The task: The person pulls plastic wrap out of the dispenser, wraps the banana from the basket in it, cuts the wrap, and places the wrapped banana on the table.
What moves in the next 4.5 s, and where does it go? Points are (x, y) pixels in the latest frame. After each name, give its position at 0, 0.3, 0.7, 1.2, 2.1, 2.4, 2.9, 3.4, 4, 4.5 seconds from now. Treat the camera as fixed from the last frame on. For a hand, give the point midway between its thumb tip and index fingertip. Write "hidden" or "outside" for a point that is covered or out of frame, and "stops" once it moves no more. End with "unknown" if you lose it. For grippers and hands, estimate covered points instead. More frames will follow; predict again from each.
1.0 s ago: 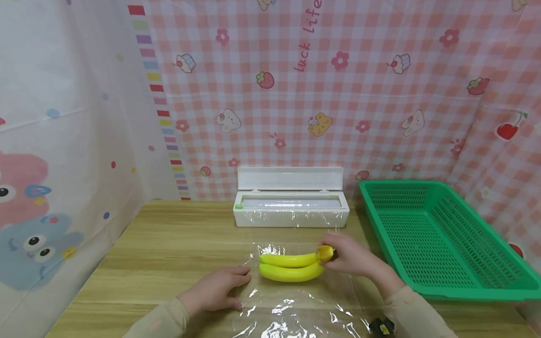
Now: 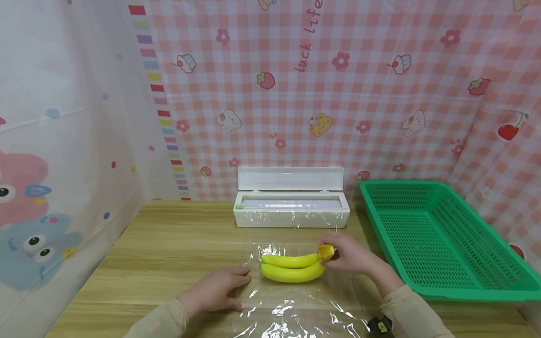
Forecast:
right hand: (318, 253) (319, 251) (317, 248) (318, 244) (328, 246) (334, 254) (348, 274) (357, 310) (362, 333) (365, 333)

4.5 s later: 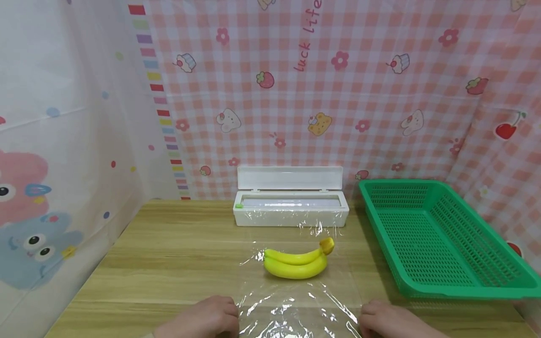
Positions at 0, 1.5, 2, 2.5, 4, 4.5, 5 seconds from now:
clear plastic wrap sheet: (298, 290) (298, 287) (298, 282) (298, 275) (296, 261) (295, 258) (294, 256)
left hand: (235, 334) (231, 314) (232, 296) (234, 282) (233, 245) (233, 240) (234, 237)
right hand: (364, 331) (363, 314) (364, 298) (355, 277) (352, 242) (348, 234) (346, 229)

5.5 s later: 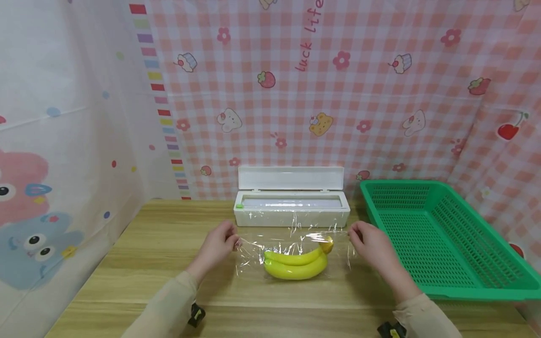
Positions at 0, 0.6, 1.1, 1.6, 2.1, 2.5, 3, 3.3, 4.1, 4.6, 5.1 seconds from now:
left hand: (237, 235) (243, 235) (248, 244) (252, 252) (246, 253) (242, 242) (255, 240) (267, 252) (275, 264) (275, 263) (276, 259)
right hand: (346, 229) (345, 229) (347, 233) (348, 236) (348, 237) (351, 232) (331, 239) (324, 251) (310, 263) (317, 257) (323, 250)

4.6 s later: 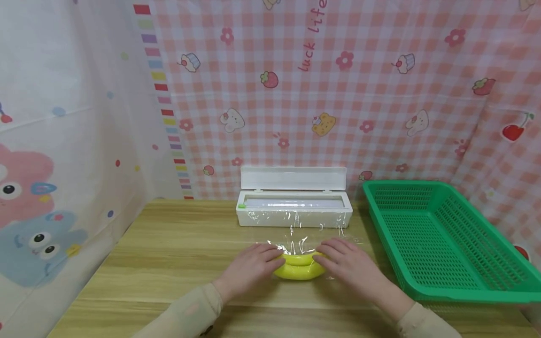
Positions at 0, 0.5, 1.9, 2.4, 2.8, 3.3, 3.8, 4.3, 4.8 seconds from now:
yellow banana bunch: (298, 266) (299, 264) (300, 258) (299, 253) (297, 251) (297, 247) stops
clear plastic wrap sheet: (298, 257) (299, 256) (300, 247) (299, 246) (298, 242) (297, 239) (297, 238) (297, 239) (291, 239)
left hand: (277, 263) (278, 259) (276, 245) (275, 240) (274, 236) (273, 232) (273, 230) (269, 229) (253, 227)
right hand: (319, 257) (325, 250) (320, 232) (318, 228) (317, 226) (317, 223) (318, 222) (317, 221) (309, 219)

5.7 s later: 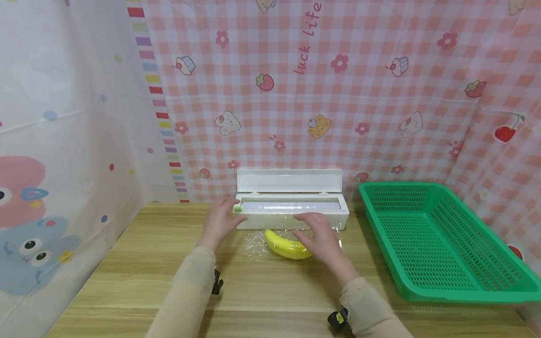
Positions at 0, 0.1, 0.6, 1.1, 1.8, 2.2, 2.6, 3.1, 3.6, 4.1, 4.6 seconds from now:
right hand: (291, 222) (290, 222) (284, 225) (280, 226) (274, 219) (270, 214) (265, 208) (256, 203) (251, 201) (246, 204) (239, 207)

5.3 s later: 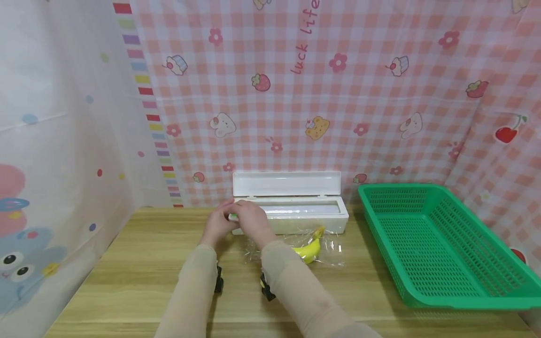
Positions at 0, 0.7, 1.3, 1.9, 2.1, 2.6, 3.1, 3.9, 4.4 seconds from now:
right hand: (231, 210) (235, 211) (239, 213) (245, 212) (250, 211) (255, 212) (268, 212) (284, 212) (284, 212)

